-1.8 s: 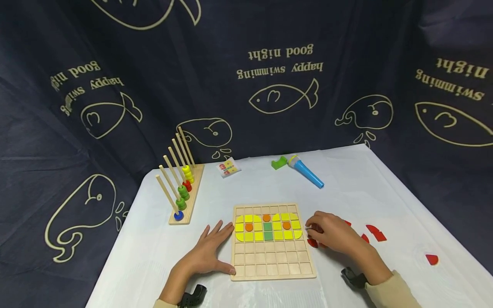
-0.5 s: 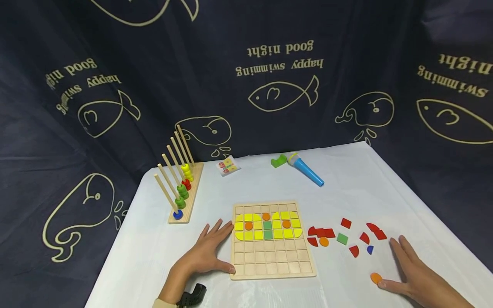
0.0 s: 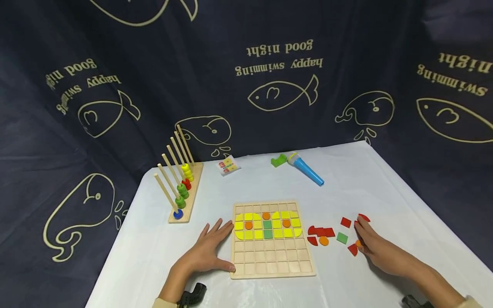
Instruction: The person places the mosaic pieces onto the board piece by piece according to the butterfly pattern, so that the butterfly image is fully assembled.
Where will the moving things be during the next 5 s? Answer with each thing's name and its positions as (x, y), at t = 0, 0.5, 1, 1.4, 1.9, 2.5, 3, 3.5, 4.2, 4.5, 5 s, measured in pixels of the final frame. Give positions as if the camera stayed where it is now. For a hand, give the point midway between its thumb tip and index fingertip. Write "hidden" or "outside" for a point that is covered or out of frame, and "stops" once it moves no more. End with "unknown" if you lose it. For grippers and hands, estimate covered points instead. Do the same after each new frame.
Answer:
red quarter-circle tile: (311, 230) (311, 230) (309, 230) (309, 230) (309, 230) (309, 229) (294, 229) (268, 234) (240, 245) stops
red square tile: (320, 232) (320, 232) (317, 228) (312, 219) stops
red square tile: (330, 232) (330, 232) (323, 220) (318, 209) stops
red quarter-circle tile: (353, 249) (352, 250) (333, 230) (319, 216) hidden hidden hidden (320, 218) stops
red quarter-circle tile: hidden (374, 245) (369, 236) (365, 229) (361, 221) stops
orange round tile: (359, 244) (336, 214) stops
right hand: (357, 238) (377, 248) (335, 229) (326, 209) (310, 231) (310, 231) (294, 231) (267, 236) (239, 248) (237, 250) (247, 242)

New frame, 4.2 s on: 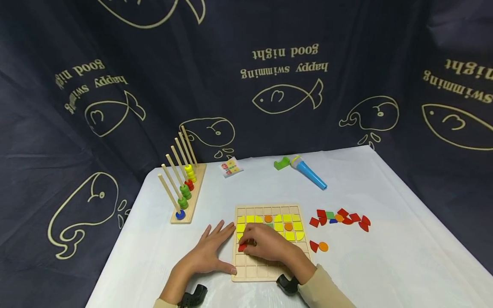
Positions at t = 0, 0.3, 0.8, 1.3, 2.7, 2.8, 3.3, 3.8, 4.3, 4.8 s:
red square tile: (314, 222) (314, 222) (314, 222) hidden (313, 226) (312, 226) (285, 233) (256, 244) (250, 248) (251, 248)
right hand: (241, 250) (239, 252) (249, 244) (287, 230) (316, 229) (315, 230) (288, 237) (260, 247) (253, 251) (264, 243)

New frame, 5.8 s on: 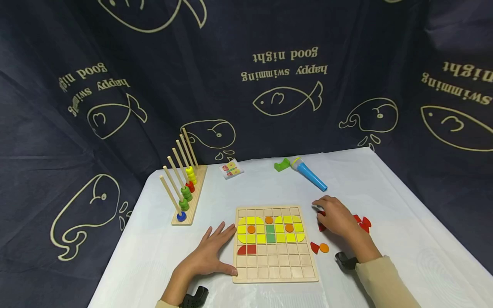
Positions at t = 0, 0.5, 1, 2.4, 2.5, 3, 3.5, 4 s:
red square tile: (321, 215) (321, 215) (320, 214) (263, 249) stops
right hand: (316, 212) (322, 215) (319, 216) (261, 251) (260, 252) (258, 253) (276, 240) (313, 221)

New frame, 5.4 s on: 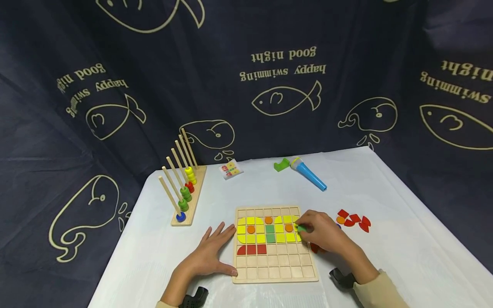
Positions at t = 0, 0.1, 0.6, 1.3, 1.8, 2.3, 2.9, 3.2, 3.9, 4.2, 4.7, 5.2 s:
green square tile: (300, 228) (296, 233) (275, 247) stops
red square tile: (343, 214) (343, 214) (343, 214) (343, 214) (343, 214) (343, 214) (341, 216) (328, 222) (289, 244) (282, 249) stops
right hand: (298, 232) (293, 235) (273, 250) (274, 249) (314, 224) (339, 217) (340, 219) (327, 223) (288, 247) (280, 251) (287, 246) (335, 224)

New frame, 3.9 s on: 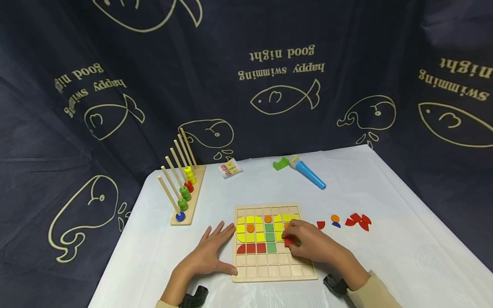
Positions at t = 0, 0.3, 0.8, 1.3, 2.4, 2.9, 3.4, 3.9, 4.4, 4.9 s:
red square tile: (355, 217) (355, 217) (355, 217) hidden (354, 221) (348, 223) (330, 230) (330, 232) (316, 235) (294, 243)
right hand: (288, 245) (279, 250) (286, 244) (334, 222) (348, 225) (343, 225) (330, 233) (333, 236) (320, 241) (298, 247)

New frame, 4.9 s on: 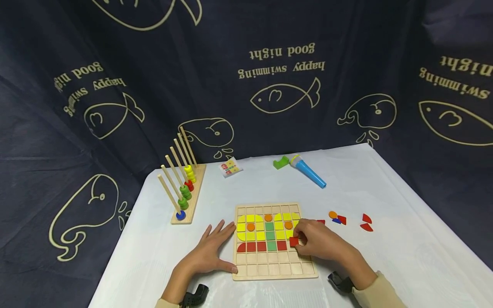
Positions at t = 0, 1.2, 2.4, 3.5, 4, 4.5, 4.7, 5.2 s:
red quarter-circle tile: (342, 220) (343, 220) (349, 229) (302, 244) stops
red quarter-circle tile: (321, 222) (321, 222) (321, 222) (321, 222) (320, 223) (319, 224) (319, 227) (314, 233)
right hand: (298, 245) (341, 223) (345, 233) (299, 248) (313, 234) (321, 228) (321, 232) (317, 235)

